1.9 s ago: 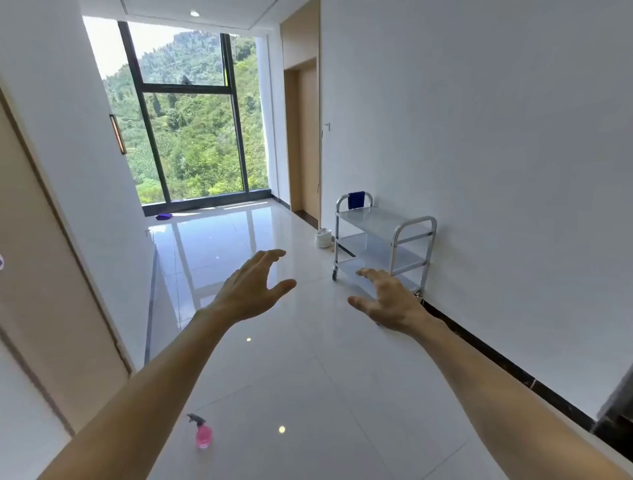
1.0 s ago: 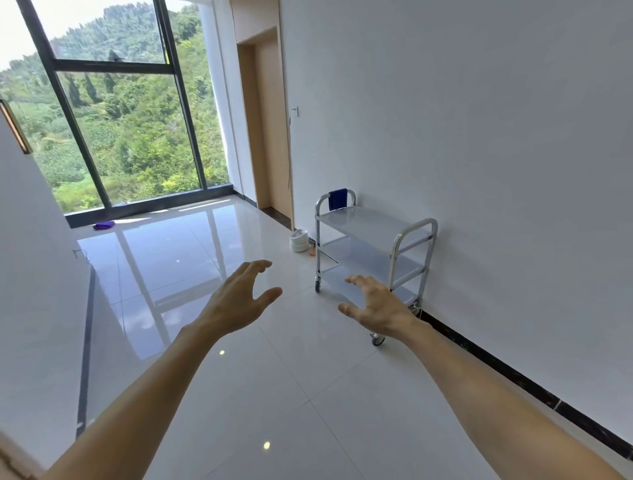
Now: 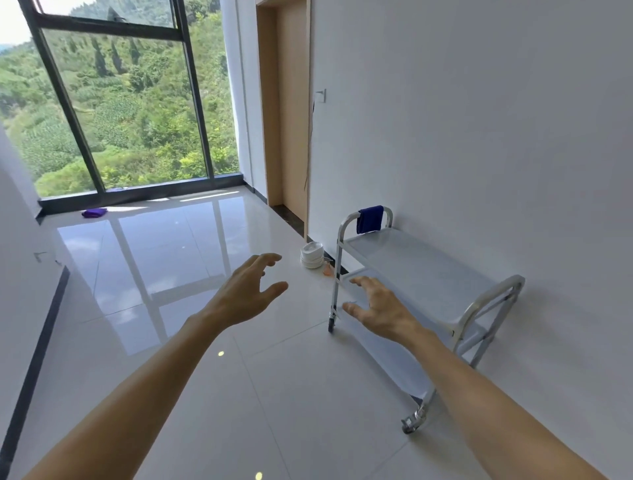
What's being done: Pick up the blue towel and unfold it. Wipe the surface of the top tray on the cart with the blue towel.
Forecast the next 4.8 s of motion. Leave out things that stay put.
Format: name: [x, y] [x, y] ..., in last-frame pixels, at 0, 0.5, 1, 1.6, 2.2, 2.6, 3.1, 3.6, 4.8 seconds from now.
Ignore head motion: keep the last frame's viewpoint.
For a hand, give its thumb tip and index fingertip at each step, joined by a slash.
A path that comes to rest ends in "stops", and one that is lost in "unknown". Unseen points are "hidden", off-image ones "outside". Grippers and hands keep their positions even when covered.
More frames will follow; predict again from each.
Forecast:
blue towel: [370, 220] [370, 220] [370, 220] [370, 220] [370, 220] [371, 218] [374, 205] [367, 238] [373, 257]
left hand: [286, 284]/[279, 256] [301, 227]/[299, 213] [319, 202]/[319, 195] [348, 198]/[349, 197] [365, 199]/[365, 201] [365, 208]/[365, 209] [371, 190]/[372, 194] [370, 219]/[371, 220] [386, 254]/[392, 249]
right hand: [343, 303]/[350, 278] [336, 246]/[344, 235] [349, 214]/[354, 209] [372, 211]/[375, 210] [378, 210]/[382, 212] [385, 211]/[388, 213] [381, 200]/[387, 191] [378, 228]/[378, 230] [392, 262]/[398, 265]

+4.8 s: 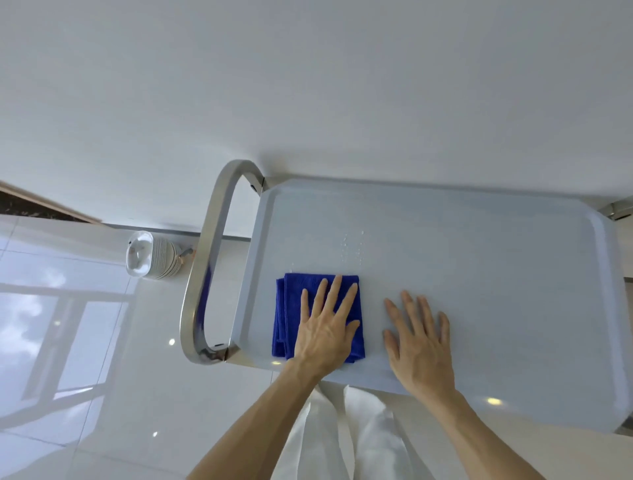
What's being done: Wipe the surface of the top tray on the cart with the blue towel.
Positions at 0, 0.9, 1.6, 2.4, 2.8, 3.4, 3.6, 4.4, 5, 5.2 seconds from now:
blue towel: [318, 317] [301, 345] [283, 351] [275, 315] [297, 211] [330, 218] [323, 213] [337, 266] [376, 346] [380, 347]
left hand: [355, 318]/[349, 283] [333, 363]/[332, 326] [309, 359]/[311, 329] [299, 309]/[295, 281] [321, 204]/[313, 181] [355, 217]/[351, 191] [351, 205]/[341, 180] [362, 268]/[359, 239] [406, 354]/[406, 318] [389, 343]/[393, 314]
right hand: [390, 332]/[391, 308] [385, 330]/[395, 300] [386, 329]/[395, 300] [387, 329]/[397, 299] [386, 327]/[395, 299] [385, 328]/[395, 300] [385, 329]/[394, 301] [385, 328]/[393, 299] [432, 319]/[419, 302] [446, 318]/[437, 301]

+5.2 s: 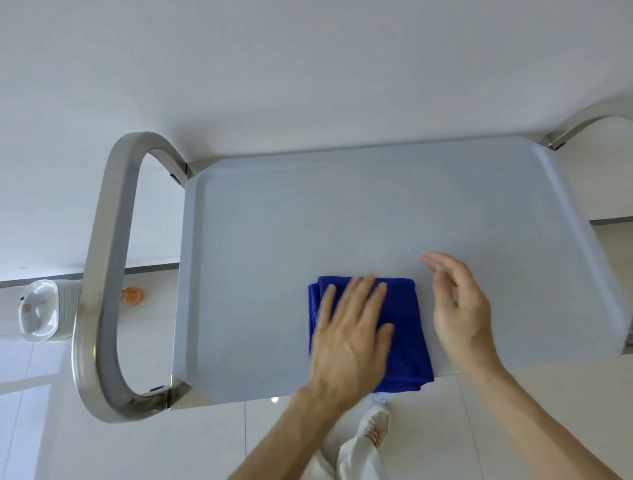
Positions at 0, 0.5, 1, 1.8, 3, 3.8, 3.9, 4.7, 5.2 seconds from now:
blue towel: [370, 334] [378, 315] [382, 347] [382, 302] [363, 185] [447, 282] [455, 277] [456, 275] [449, 182]
left hand: [382, 323]/[377, 287] [294, 267]/[288, 236] [292, 268]/[286, 238] [295, 268]/[288, 237] [293, 270]/[288, 239] [294, 268]/[288, 238] [294, 268]/[288, 237] [375, 240]/[369, 214] [375, 240]/[368, 213]
right hand: [438, 274]/[424, 257] [331, 311]/[339, 272] [334, 352]/[344, 307] [342, 309]/[342, 271] [330, 193]/[329, 165] [403, 293]/[400, 256] [412, 280]/[412, 245] [418, 276]/[413, 244] [417, 178]/[415, 156]

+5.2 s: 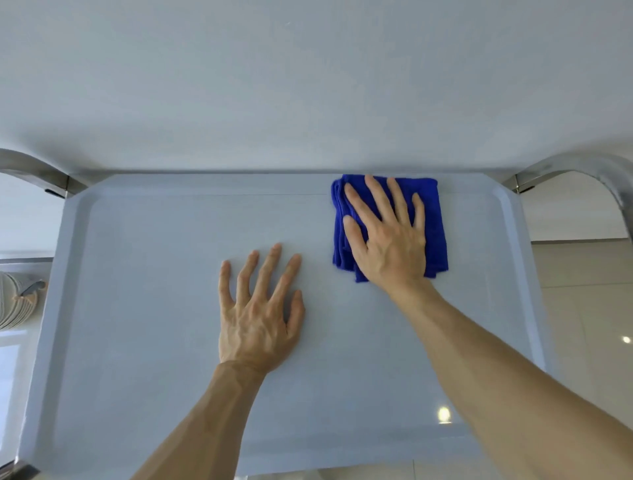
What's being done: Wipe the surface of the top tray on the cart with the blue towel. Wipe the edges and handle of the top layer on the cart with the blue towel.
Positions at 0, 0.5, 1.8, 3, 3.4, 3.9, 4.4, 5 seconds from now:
blue towel: [390, 227] [377, 333] [533, 381] [401, 274] [472, 218] [467, 360] [434, 442] hidden
left hand: [292, 293]/[290, 257] [294, 293]/[290, 257] [293, 291]/[291, 255] [293, 292]/[288, 256] [292, 292]/[289, 257] [293, 294]/[291, 259] [294, 294]/[293, 257] [474, 353]/[484, 345]
right hand: [353, 219]/[356, 190] [332, 330]/[335, 291] [487, 358]/[506, 324] [356, 281]/[356, 242] [431, 209]/[446, 177] [405, 354]/[441, 306] [400, 475]/[395, 435] unknown

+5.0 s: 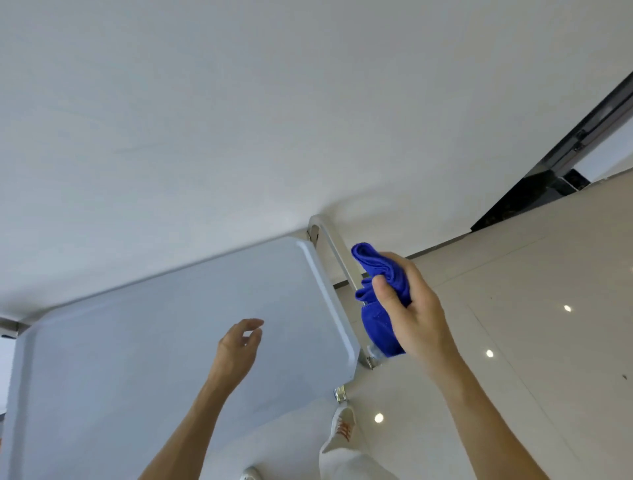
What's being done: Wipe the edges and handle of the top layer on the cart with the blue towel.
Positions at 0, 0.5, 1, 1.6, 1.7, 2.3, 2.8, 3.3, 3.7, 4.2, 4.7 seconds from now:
blue towel: [382, 299] [356, 299] [340, 263] [361, 309] [360, 309] [377, 344] [345, 273] [326, 238] [313, 235] [331, 245] [330, 243]
left hand: [257, 331]/[264, 325] [280, 300]/[290, 296] [294, 274]/[304, 273] [324, 267]/[348, 244] [319, 268]/[348, 244] [320, 268]/[345, 247] [305, 298]/[302, 280] [282, 332]/[285, 292] stops
right hand: [378, 276]/[373, 255] [345, 294]/[359, 262] [334, 260]/[350, 238] [353, 301]/[369, 283] [352, 299]/[368, 280] [364, 350]/[375, 324] [330, 266]/[347, 236] [326, 249]/[322, 220] [312, 224]/[305, 219] [331, 261]/[320, 231] [333, 261]/[321, 229]

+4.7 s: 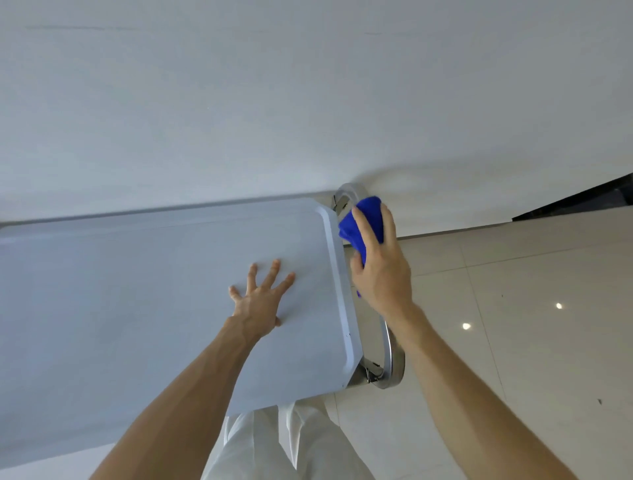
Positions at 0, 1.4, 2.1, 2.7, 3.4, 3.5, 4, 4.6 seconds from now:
blue towel: [363, 234] outside outside outside outside outside outside outside
left hand: [276, 322]/[292, 272] outside outside outside outside outside outside outside
right hand: [359, 257]/[356, 212] outside/[207, 430] outside [3, 444]/[33, 405] [44, 440]/[37, 381] stops

